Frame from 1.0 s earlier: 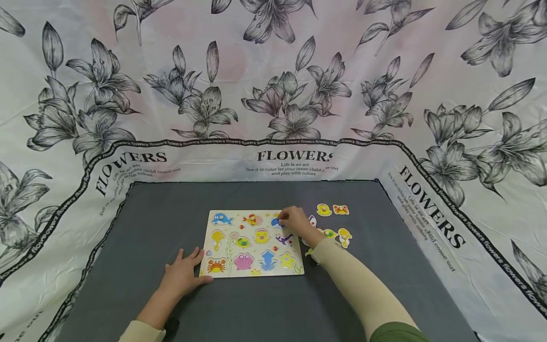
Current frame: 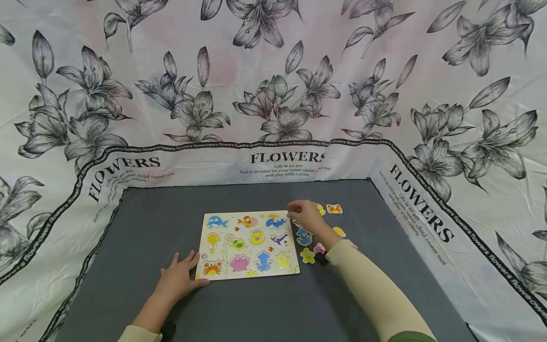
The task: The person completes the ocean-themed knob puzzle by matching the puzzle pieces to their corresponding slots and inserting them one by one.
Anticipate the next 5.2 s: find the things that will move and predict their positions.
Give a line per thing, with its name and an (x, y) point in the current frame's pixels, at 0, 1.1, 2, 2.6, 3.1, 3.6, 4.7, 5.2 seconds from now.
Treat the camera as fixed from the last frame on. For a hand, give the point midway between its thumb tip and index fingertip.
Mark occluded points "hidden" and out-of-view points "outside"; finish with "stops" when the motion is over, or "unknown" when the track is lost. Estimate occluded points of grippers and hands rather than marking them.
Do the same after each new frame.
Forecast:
yellow seahorse puzzle piece: (339, 233) (339, 233) (337, 235) (339, 234) (332, 226) (314, 221) (283, 218) (265, 220)
right hand: (291, 210) (327, 217) (340, 233) (341, 231) (333, 224) (315, 220) (284, 218) (266, 219)

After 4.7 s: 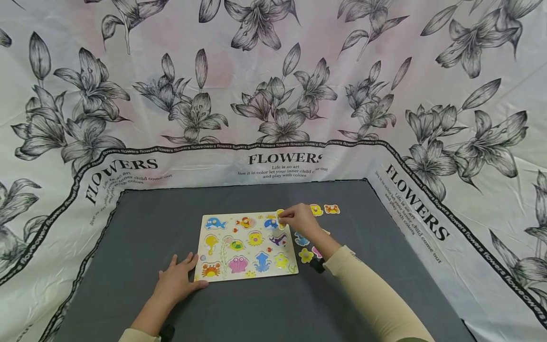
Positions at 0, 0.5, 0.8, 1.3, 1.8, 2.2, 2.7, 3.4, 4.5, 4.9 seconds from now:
yellow seahorse puzzle piece: (281, 219) (264, 220) (250, 224) (235, 229) (220, 235) (212, 239) stops
right hand: (282, 218) (265, 220) (252, 223) (236, 227) (221, 234) (215, 237) (213, 242) (212, 244) (216, 239) (229, 233)

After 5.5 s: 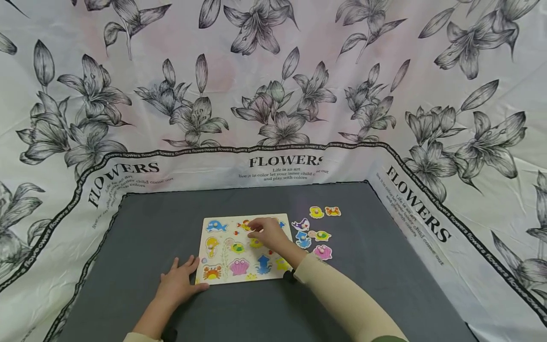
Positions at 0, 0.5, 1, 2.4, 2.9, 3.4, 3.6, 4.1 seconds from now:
green turtle puzzle piece: (320, 236) (320, 236) hidden (317, 235) (314, 230) (303, 226) (297, 224) (278, 224)
right hand: (253, 230) (284, 223) (307, 223) (321, 233) (317, 228) (306, 224) (300, 224) (281, 222)

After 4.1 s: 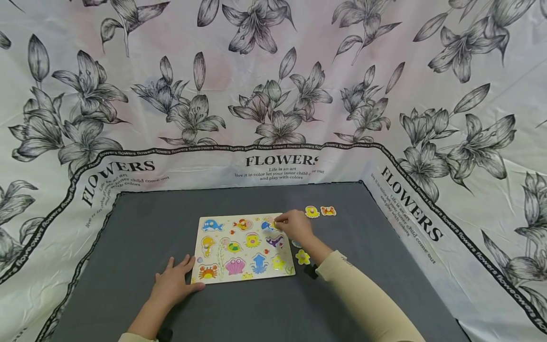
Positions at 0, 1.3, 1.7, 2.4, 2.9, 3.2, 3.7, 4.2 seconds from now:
green turtle puzzle piece: (275, 224) (237, 239) (231, 243) stops
right hand: (278, 222) (239, 237) (235, 241) (233, 244) (234, 239) (245, 227) (267, 218) (289, 214)

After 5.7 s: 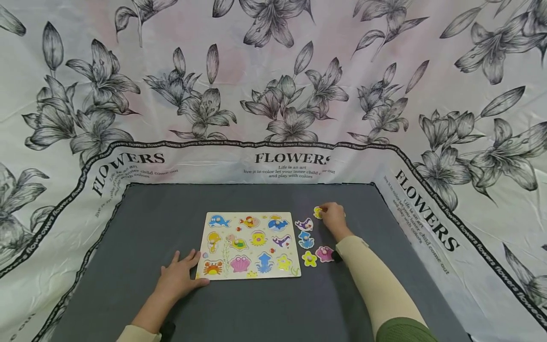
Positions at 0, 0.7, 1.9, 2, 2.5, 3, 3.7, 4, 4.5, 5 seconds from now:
round yellow fish puzzle piece: (319, 212) (318, 212) (291, 219) (287, 221) (271, 231) (259, 237) stops
right hand: (324, 208) (322, 209) (293, 216) (289, 217) (273, 226) (262, 234) (259, 236) (259, 234) (283, 222) (303, 219)

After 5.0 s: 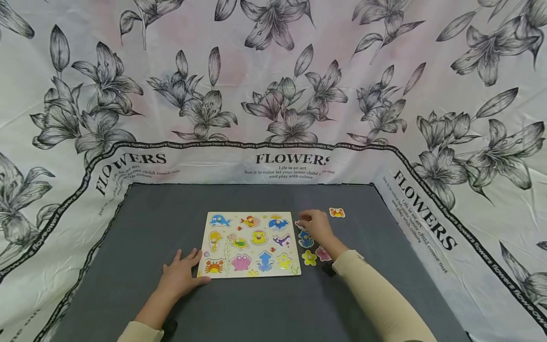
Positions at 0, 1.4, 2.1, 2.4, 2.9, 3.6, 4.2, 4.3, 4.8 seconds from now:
purple shark puzzle piece: (301, 224) (300, 225) (282, 238) stops
right hand: (303, 218) (305, 225) (290, 235) (287, 240) (285, 242) (301, 224) (339, 206) stops

